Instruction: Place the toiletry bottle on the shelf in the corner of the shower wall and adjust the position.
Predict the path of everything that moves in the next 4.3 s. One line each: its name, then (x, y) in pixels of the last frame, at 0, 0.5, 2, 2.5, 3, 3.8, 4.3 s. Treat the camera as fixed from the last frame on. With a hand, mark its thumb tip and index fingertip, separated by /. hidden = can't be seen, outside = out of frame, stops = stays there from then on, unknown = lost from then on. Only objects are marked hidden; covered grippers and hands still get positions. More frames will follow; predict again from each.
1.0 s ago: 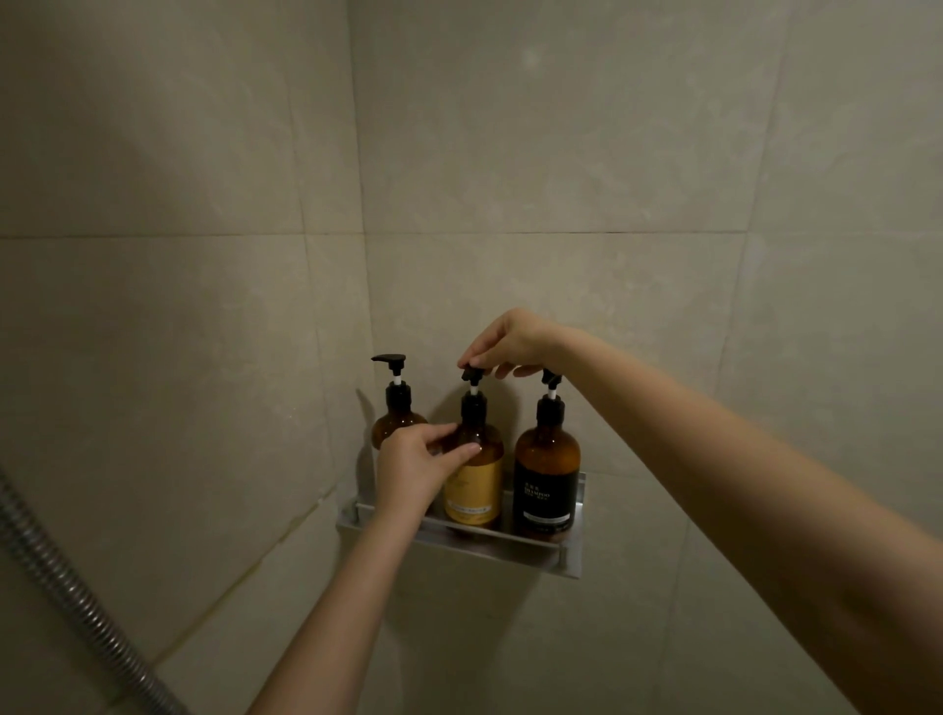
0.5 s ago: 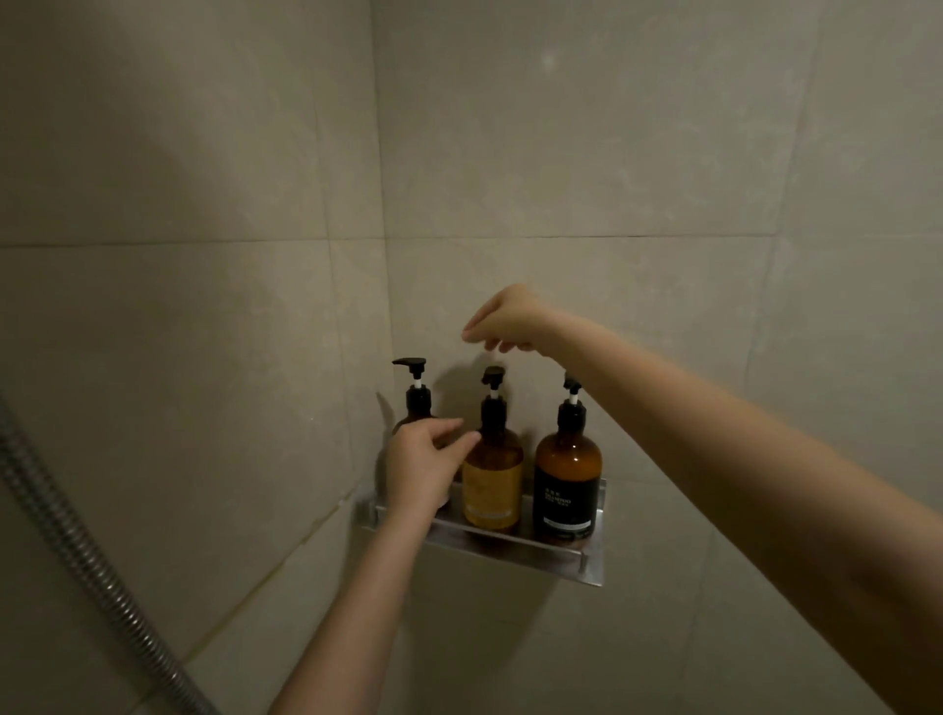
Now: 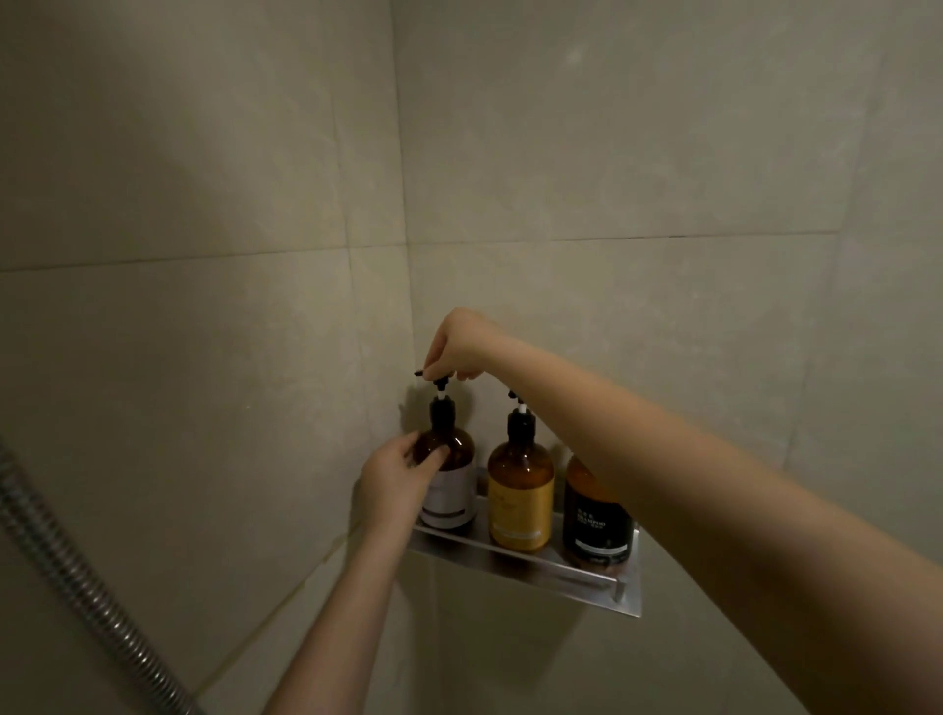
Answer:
left hand: (442, 447)/(424, 432) (445, 448)/(419, 429) (453, 453)/(435, 432) (464, 477)/(433, 431) (448, 447)/(437, 424) stops
right hand: (423, 371)/(433, 365) (424, 369)/(427, 363) (587, 538)/(620, 469) (574, 536)/(610, 471) (592, 530)/(609, 464) (602, 527)/(604, 465) (598, 526)/(603, 463)

